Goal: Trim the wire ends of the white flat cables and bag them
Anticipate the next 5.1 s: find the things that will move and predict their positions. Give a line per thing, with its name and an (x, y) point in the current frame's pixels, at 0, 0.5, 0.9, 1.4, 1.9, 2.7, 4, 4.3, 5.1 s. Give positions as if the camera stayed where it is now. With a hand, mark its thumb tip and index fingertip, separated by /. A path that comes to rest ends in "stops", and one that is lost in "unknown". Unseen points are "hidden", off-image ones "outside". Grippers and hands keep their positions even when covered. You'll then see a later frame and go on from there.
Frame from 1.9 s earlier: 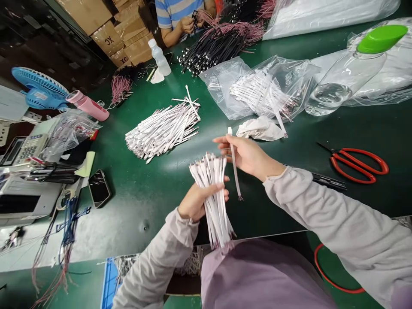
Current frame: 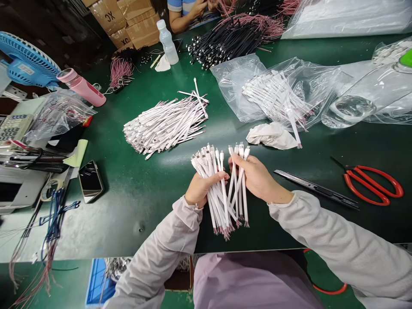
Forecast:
small bunch of white flat cables: (240, 184) (242, 183) (242, 182) (245, 182) (242, 184) (240, 185) outside (247, 185) (240, 180)
left hand: (228, 172)/(223, 171) (227, 173)/(225, 169) (227, 174)/(224, 164) (236, 181)/(231, 165) (234, 178)/(229, 167) (230, 173)/(225, 165) (235, 175)/(229, 168) (229, 173)/(223, 165) (228, 171)/(225, 171)
right hand: (231, 153)/(232, 163) (223, 163)/(232, 168) (225, 160)/(233, 167) (231, 152)/(238, 167) (223, 160)/(233, 172) (222, 166)/(228, 169) (370, 136)/(357, 144) (221, 162)/(228, 168) (229, 156)/(232, 164)

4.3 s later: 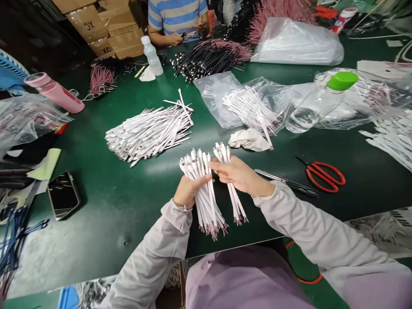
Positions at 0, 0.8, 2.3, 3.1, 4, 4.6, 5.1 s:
bundle of white flat cables: (203, 192) (203, 192) (195, 189) (196, 189) (195, 190) (199, 189) (203, 195)
small bunch of white flat cables: (230, 183) (225, 180) (223, 191) (223, 191) (221, 193) (221, 188) (223, 188)
left hand: (214, 174)/(209, 167) (213, 172)/(211, 173) (205, 167)/(202, 174) (203, 167)/(202, 171) (200, 165)/(201, 170) (209, 175)/(207, 168) (222, 181)/(215, 178)
right hand: (207, 164)/(214, 169) (214, 158)/(217, 165) (205, 176)/(212, 179) (204, 175)/(211, 181) (202, 176)/(204, 180) (204, 172)/(205, 174) (204, 171)/(207, 171)

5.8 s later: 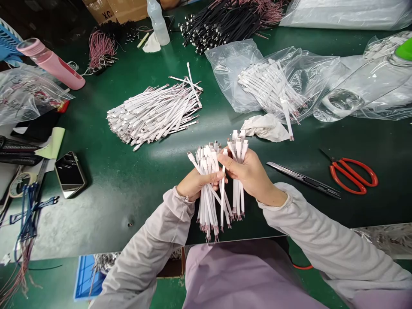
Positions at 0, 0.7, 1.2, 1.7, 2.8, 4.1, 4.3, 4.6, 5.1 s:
left hand: (229, 174)/(223, 177) (227, 175)/(221, 178) (225, 174)/(221, 177) (227, 171)/(221, 172) (223, 164)/(218, 167) (218, 162)/(215, 160) (219, 163)/(217, 162) (221, 166)/(221, 162) (221, 168)/(218, 158)

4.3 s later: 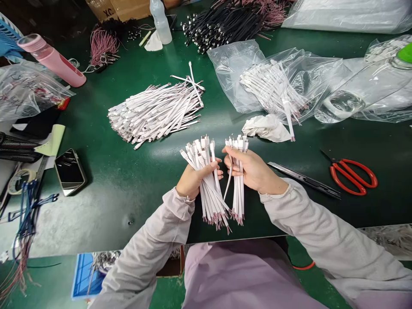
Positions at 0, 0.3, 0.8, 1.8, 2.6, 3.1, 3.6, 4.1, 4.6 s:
left hand: (221, 162)/(219, 161) (223, 166)/(223, 161) (223, 167)/(219, 157) (220, 162)/(219, 158) (226, 169)/(220, 157) (224, 165)/(221, 168) (222, 164)/(217, 162) (220, 169)/(217, 159) (222, 173)/(221, 169)
right hand: (224, 148)/(225, 156) (219, 156)/(228, 160) (222, 151)/(223, 155) (220, 153)/(224, 154) (220, 154)/(222, 155) (221, 150)/(222, 156) (221, 152)/(222, 157) stops

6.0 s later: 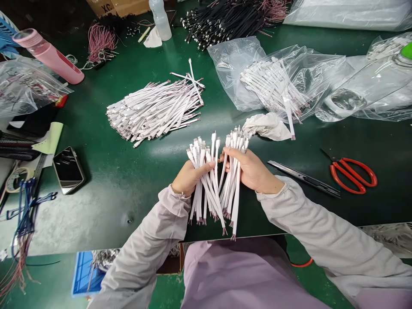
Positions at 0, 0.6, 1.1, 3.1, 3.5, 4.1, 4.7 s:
bundle of white flat cables: (204, 180) (204, 182) (204, 181) (200, 189) (206, 186) (207, 179) (209, 178)
small bunch of white flat cables: (233, 178) (233, 178) (233, 177) hidden hidden (271, 91) (271, 91)
left hand: (219, 161)/(218, 158) (220, 161)/(218, 167) (222, 168)/(219, 163) (219, 172)/(216, 175) (216, 167)/(212, 156) (220, 164)/(215, 163) (224, 166)/(219, 164)

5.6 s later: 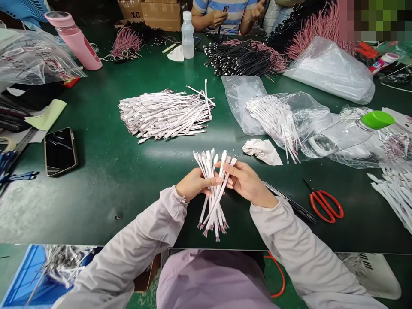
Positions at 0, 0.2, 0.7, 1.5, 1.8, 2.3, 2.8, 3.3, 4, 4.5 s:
small bunch of white flat cables: (222, 187) (222, 182) (232, 193) (229, 192) (229, 189) (226, 190) (232, 189) stops
left hand: (228, 179)/(224, 182) (224, 174)/(223, 173) (226, 179)/(221, 179) (225, 176)/(219, 179) (225, 175)/(217, 173) (223, 170)/(215, 171) (225, 176)/(221, 172) (225, 175)/(219, 172) (222, 172)/(216, 170) (224, 177)/(218, 174)
right hand: (222, 164)/(220, 168) (222, 162)/(225, 167) (221, 165)/(218, 168) (217, 170)/(217, 172) (216, 170)/(220, 169) (221, 162)/(219, 169) (220, 165)/(225, 168) (219, 166)/(215, 171) (223, 160)/(223, 166) (217, 167)/(222, 171)

